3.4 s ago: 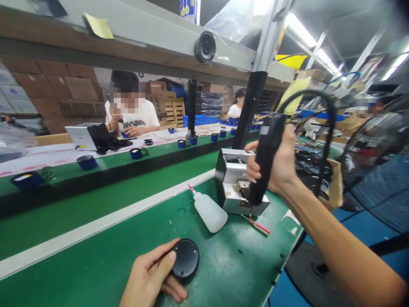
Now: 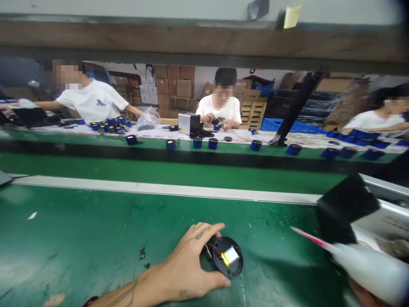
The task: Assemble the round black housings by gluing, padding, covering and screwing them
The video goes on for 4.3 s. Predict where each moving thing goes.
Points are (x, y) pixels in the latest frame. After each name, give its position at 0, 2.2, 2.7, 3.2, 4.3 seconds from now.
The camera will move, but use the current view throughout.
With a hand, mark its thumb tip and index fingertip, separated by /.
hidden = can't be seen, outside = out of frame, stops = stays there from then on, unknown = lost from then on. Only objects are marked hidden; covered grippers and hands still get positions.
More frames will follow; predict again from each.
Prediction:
round black housing: (228, 258) (244, 267) (235, 266) (241, 261) (241, 261)
thin gray round pad: hidden (219, 251) (214, 254) hidden (251, 278)
left hand: (228, 288)/(224, 226) (192, 246)/(199, 230) (134, 262)/(151, 258) (175, 261)/(177, 267) (240, 267)/(230, 268)

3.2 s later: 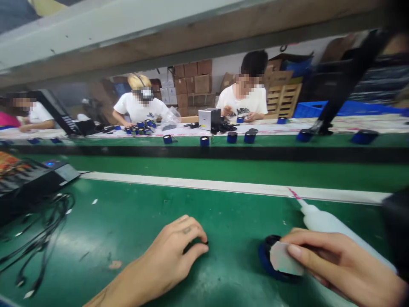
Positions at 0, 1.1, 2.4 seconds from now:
round black housing: (276, 258) (276, 258) (290, 267)
thin gray round pad: hidden (291, 272) (303, 248)
left hand: (207, 244)/(209, 250) (277, 259)/(264, 259) (283, 247)/(305, 260)

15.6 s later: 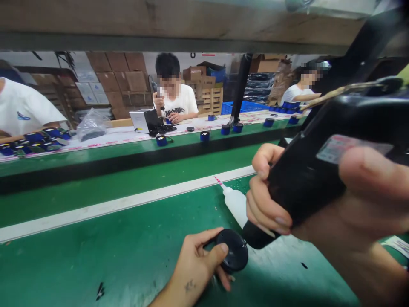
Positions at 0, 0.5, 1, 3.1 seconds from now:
black electric screwdriver: (313, 166) hidden (385, 158) (404, 160)

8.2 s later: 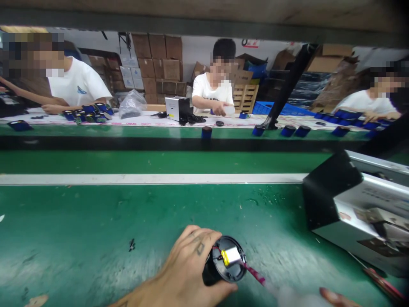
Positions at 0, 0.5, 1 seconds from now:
round black housing: (227, 260) (214, 277) (214, 277)
left hand: (232, 286)/(227, 241) (230, 294)/(219, 233) (126, 256)/(138, 252)

